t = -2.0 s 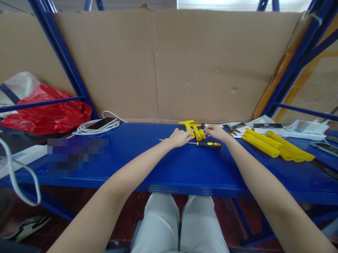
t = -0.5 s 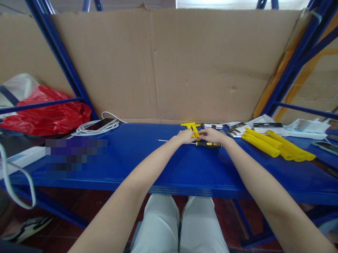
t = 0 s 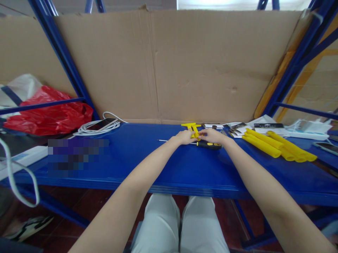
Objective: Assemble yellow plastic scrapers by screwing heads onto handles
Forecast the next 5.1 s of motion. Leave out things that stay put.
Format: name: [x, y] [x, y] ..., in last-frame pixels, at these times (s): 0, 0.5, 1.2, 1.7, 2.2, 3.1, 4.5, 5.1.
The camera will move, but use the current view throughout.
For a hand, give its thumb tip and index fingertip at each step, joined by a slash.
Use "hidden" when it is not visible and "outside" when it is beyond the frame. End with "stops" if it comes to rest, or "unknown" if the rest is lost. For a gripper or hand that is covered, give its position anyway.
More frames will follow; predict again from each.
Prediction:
yellow plastic scraper: hidden hidden hidden [268, 140] [239, 134] [189, 123] [175, 129] [174, 129]
black and white packaging card: hidden hidden hidden hidden hidden [175, 118] [177, 124] [177, 126]
left hand: [197, 140]/[195, 135] [195, 139]/[193, 130] [174, 138]/[175, 130] [175, 137]/[178, 131] [176, 137]/[179, 131] [179, 128]/[178, 121] [158, 113]/[171, 117] [155, 116]/[168, 118]
right hand: [199, 137]/[196, 137] [199, 137]/[197, 136] [204, 132]/[202, 133] [256, 133]/[257, 132] unknown

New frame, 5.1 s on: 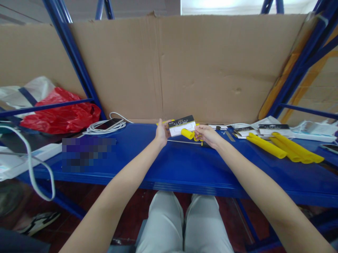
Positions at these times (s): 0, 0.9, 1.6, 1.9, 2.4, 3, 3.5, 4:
yellow plastic scraper: [178, 129] [169, 126] [168, 125] [169, 124] [170, 126] [170, 127] [170, 130] [159, 128]
left hand: [160, 116]/[173, 118] [166, 121]/[166, 118] [171, 122]/[166, 117] [175, 122]/[167, 117] [176, 123]/[170, 118] [174, 124]/[172, 120] [169, 122]/[172, 121] [164, 123]/[159, 121]

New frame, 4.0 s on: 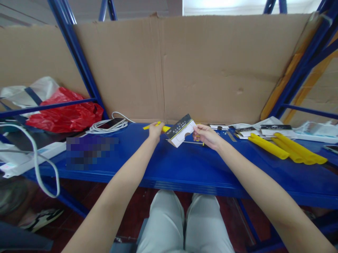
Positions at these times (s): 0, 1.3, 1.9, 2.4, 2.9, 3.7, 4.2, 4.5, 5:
yellow plastic scraper: [160, 127] [168, 135] [171, 136] [171, 136] [171, 136] [171, 141] [166, 142] stops
black and white packaging card: [181, 131] [221, 125] [217, 125] stops
black and yellow screwdriver: [201, 143] [201, 143] [201, 143] [201, 143] [201, 143] [201, 143] [205, 144] [208, 141] [216, 133]
left hand: [165, 123]/[160, 120] [169, 127]/[160, 122] [174, 128]/[167, 121] [175, 128]/[166, 121] [175, 128]/[166, 122] [177, 132]/[178, 128] [174, 132]/[177, 130] [173, 134]/[176, 133] [173, 135]/[175, 135]
right hand: [191, 128]/[194, 131] [229, 122]/[230, 120] [224, 124]/[224, 123] [222, 125]/[223, 123] [223, 124]/[223, 122] [213, 133]/[212, 134] [212, 149]/[209, 146] [216, 143]/[213, 141] [226, 135]/[225, 130]

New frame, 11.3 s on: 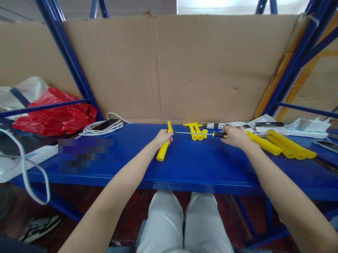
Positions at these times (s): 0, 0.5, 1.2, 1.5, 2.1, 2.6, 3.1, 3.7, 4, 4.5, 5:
yellow plastic scraper: [166, 143] [167, 141] [167, 140] [169, 142] [169, 142] [169, 141] [170, 141] [171, 140] [173, 142] stops
black and yellow screwdriver: [213, 134] [212, 131] [213, 134] [214, 135] [215, 135] [216, 135] [216, 133] [208, 142] [205, 145] stops
left hand: [173, 135]/[174, 135] [172, 132]/[174, 130] [174, 131]/[175, 131] [175, 132]/[176, 132] [175, 132]/[176, 132] [175, 133]/[177, 132] [176, 132]/[177, 131] [177, 131]/[179, 130] [180, 133]/[182, 131] [182, 133]/[184, 131] [183, 133]/[184, 132]
right hand: [222, 137]/[222, 133] [222, 134]/[222, 131] [222, 138]/[223, 136] [223, 139]/[223, 133] [223, 139]/[223, 134] [224, 137]/[223, 133] [223, 136]/[224, 133] [214, 145]/[213, 142] [202, 145]/[201, 142] [185, 130]/[184, 128] [186, 129]/[184, 130]

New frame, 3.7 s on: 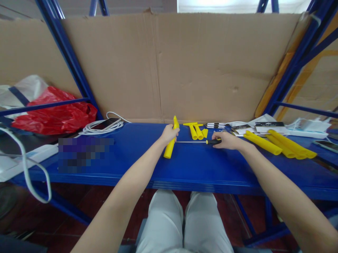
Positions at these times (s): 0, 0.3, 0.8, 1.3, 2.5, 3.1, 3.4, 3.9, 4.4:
yellow plastic scraper: [172, 140] [173, 141] [175, 142] [176, 142] [175, 142] [206, 137] [215, 134] [203, 130] [173, 136]
left hand: [178, 131]/[179, 129] [181, 132]/[182, 131] [182, 132]/[185, 131] [183, 133]/[185, 131] [183, 133]/[185, 132] [213, 129]/[216, 130] [219, 129]/[223, 128] [208, 123]/[210, 123] [179, 128]/[180, 124]
right hand: [214, 145]/[213, 142] [203, 145]/[201, 141] [185, 129]/[184, 128] [187, 128]/[185, 129] [225, 133]/[223, 133] [225, 130]/[225, 131] [228, 131]/[225, 132] [223, 134]/[217, 133] [216, 132]/[211, 130]

